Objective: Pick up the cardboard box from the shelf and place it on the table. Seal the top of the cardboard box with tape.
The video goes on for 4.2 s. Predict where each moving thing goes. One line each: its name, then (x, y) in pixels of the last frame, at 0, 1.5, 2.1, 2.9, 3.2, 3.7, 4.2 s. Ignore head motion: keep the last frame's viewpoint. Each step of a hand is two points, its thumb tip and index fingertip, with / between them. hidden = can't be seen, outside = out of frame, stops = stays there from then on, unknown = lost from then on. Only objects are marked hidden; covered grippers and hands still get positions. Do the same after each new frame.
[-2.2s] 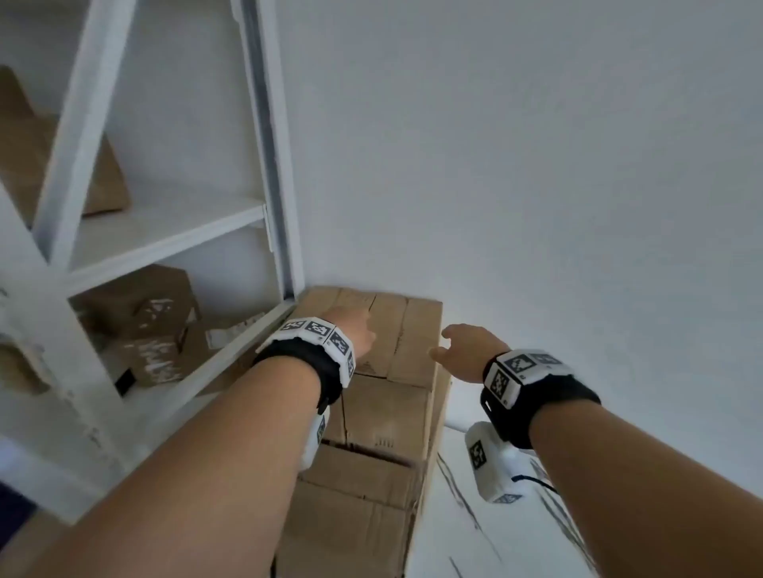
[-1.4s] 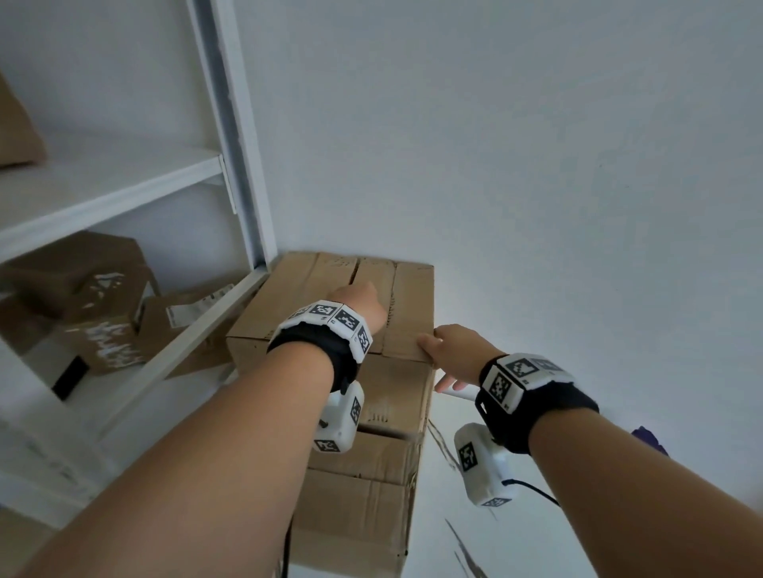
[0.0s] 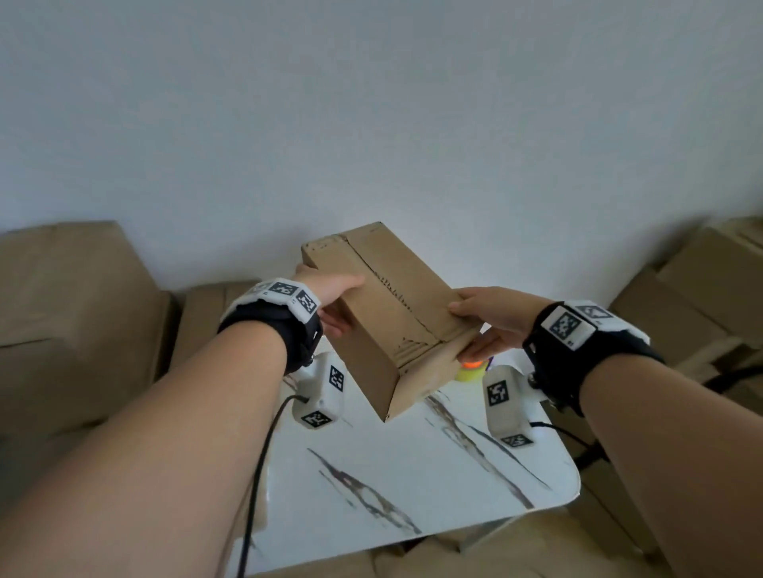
small cardboard box: (391, 316) (402, 387) (402, 374) (399, 371) (400, 373) stops
purple and orange tape dispenser: (472, 367) (472, 367) (472, 367) (473, 326) (482, 296) (441, 247) (397, 271)
left hand: (364, 281)/(336, 287) (364, 372)/(314, 362) (370, 336)/(338, 332) (368, 335)/(341, 338) (373, 332)/(335, 339) (356, 276)/(360, 281) (330, 289)/(336, 287)
right hand: (450, 310)/(440, 309) (455, 364)/(454, 362) (481, 347)/(484, 356) (476, 361)/(481, 362) (487, 328)/(487, 331) (450, 267)/(446, 260) (419, 278)/(404, 264)

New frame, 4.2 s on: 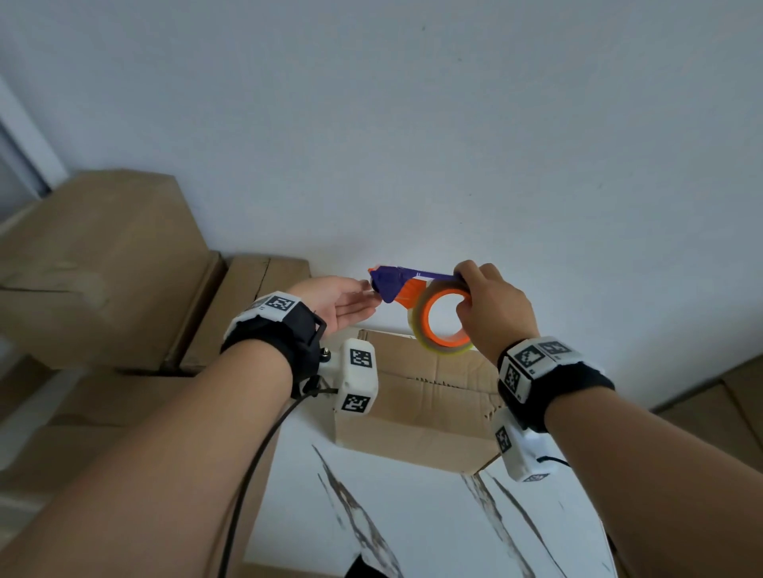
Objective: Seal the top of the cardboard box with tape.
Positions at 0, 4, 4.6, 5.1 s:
purple and orange tape dispenser: (427, 305) (396, 365) (409, 335) (406, 329)
left hand: (363, 288)/(371, 286) (357, 356)/(348, 352) (368, 317)/(364, 317) (366, 313)/(365, 313)
right hand: (470, 298)/(457, 276) (416, 368)/(391, 331) (410, 339)/(389, 308) (401, 341)/(377, 312)

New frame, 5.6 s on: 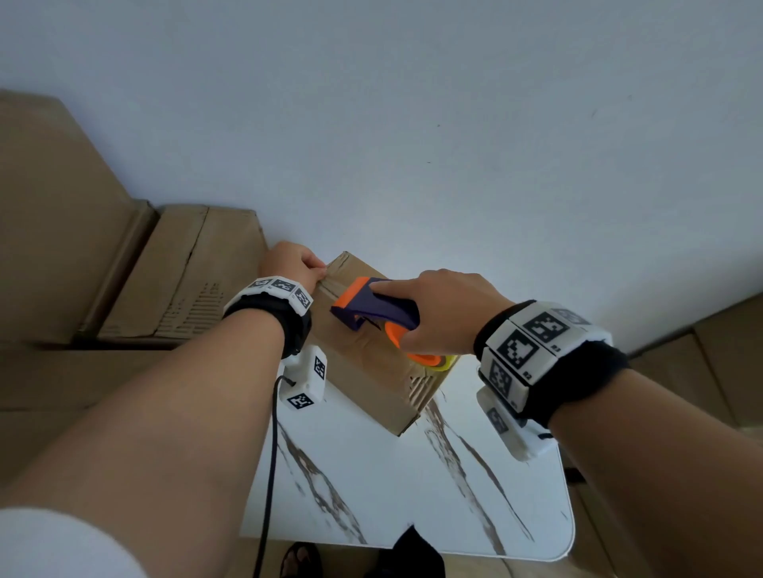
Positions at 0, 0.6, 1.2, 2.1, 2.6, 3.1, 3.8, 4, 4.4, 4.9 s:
small cardboard box: (372, 352) (373, 356) (365, 353) (372, 349) (376, 339) (385, 332) (393, 331) stops
purple and orange tape dispenser: (387, 316) (411, 334) (408, 329) (401, 333) (412, 324) (462, 374) (497, 398) (511, 398) (512, 411) (504, 426)
left hand: (322, 270)/(325, 270) (331, 275)/(329, 274) (327, 266)/(330, 267) (342, 260)/(340, 273) (341, 255)/(338, 261) (340, 253)/(338, 258) stops
right hand: (394, 321)/(366, 286) (400, 331)/(386, 315) (405, 323)/(377, 307) (391, 332)/(384, 322) (409, 330)/(394, 311) (459, 377)/(434, 341) (503, 410)/(469, 348) (518, 413)/(481, 344) (524, 438)/(483, 363) (503, 428)/(489, 410)

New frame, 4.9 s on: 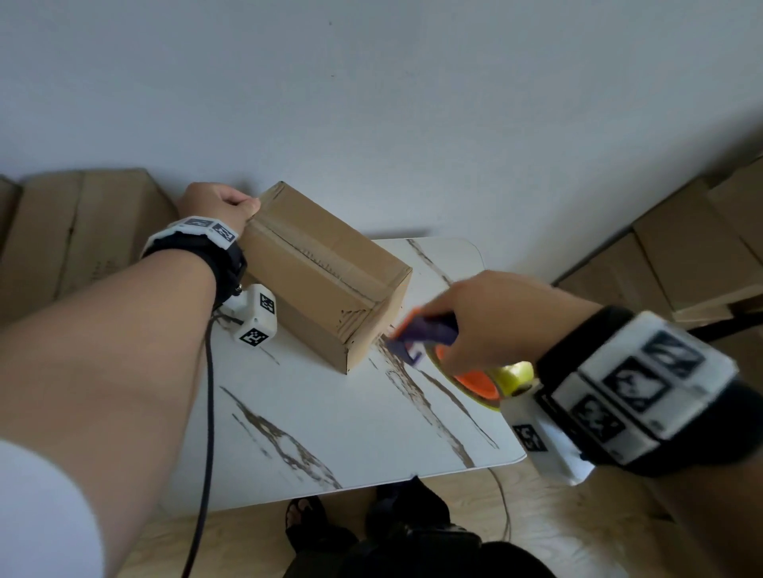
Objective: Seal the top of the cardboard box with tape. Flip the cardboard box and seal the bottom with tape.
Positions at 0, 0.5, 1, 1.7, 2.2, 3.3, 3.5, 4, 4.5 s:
small cardboard box: (324, 274) (317, 285) (321, 287) (316, 289) (329, 310) (299, 322) stops
purple and orange tape dispenser: (447, 352) (455, 234) (419, 219) (417, 223) (408, 196) (321, 138) (317, 137) (377, 165) (389, 192)
left hand: (258, 199)/(257, 204) (235, 228)/(208, 213) (293, 251)/(237, 214) (257, 266)/(227, 223) (314, 278)/(293, 257) (258, 116)/(265, 125) (266, 143)/(261, 134) (319, 168)/(322, 160) (334, 180)/(338, 183)
right hand: (445, 353)/(432, 338) (450, 254)/(464, 207) (368, 265)/(429, 202) (380, 263)/(427, 205) (397, 229)/(430, 188) (314, 179)/(345, 103) (313, 172)/(341, 100) (370, 196)/(402, 128) (404, 227)/(404, 141)

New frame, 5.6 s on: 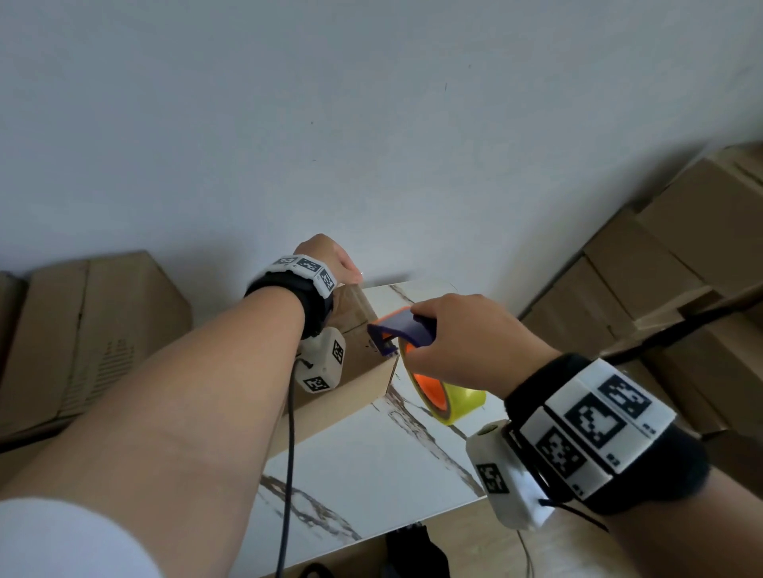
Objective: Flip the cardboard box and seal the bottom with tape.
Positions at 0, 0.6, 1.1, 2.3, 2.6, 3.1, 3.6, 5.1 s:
purple and orange tape dispenser: (423, 355) (418, 351) (420, 348) (444, 352) (453, 361) (449, 369) (443, 381) (393, 261)
left hand: (359, 278)/(357, 277) (356, 279)/(351, 278) (355, 281)/(347, 272) (358, 293)/(362, 289) (359, 291)/(362, 288) (360, 291)/(362, 288) (357, 290)/(361, 288) (246, 294)/(236, 296)
right hand: (411, 350)/(420, 347) (410, 341)/(424, 339) (414, 337)/(424, 335) (446, 349)/(451, 341) (458, 361)/(456, 350) (447, 365)/(442, 360) (440, 361)/(432, 363) (407, 275)/(397, 267)

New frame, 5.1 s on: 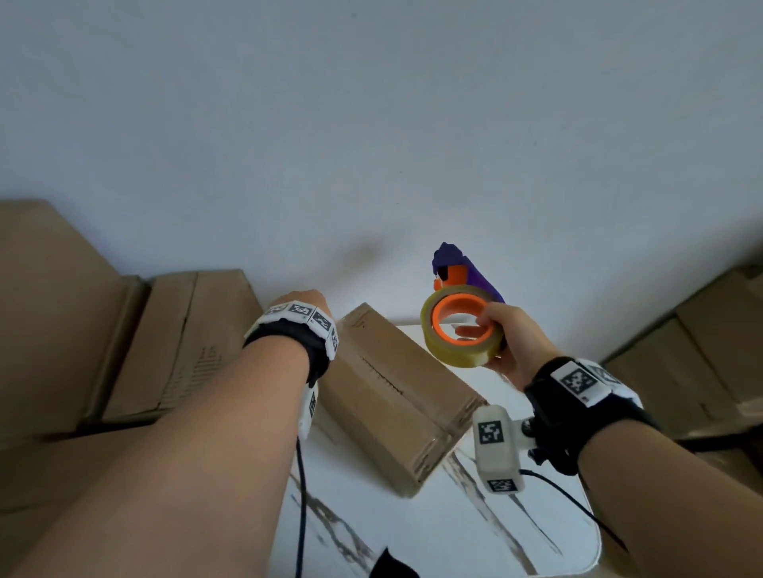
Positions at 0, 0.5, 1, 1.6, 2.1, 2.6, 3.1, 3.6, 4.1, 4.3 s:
small cardboard box: (393, 396) (398, 400) (378, 389) (392, 396) (392, 396) (401, 402) (408, 396) stops
purple and orange tape dispenser: (463, 306) (475, 325) (449, 297) (478, 297) (502, 326) (500, 353) (491, 384) stops
left hand: (319, 320)/(310, 319) (345, 329)/(349, 327) (326, 309)/(320, 306) (421, 261)/(426, 263) (436, 302)/(440, 297) (442, 312)/(440, 309) (443, 306)/(443, 306) (450, 310)/(447, 308) (448, 313)/(444, 310) (437, 306)/(440, 294)
right hand: (476, 323)/(466, 312) (488, 349)/(483, 338) (464, 311)/(476, 291) (499, 320)/(509, 290) (515, 341)/(532, 311) (502, 336)/(508, 337) (482, 370)/(496, 371) stops

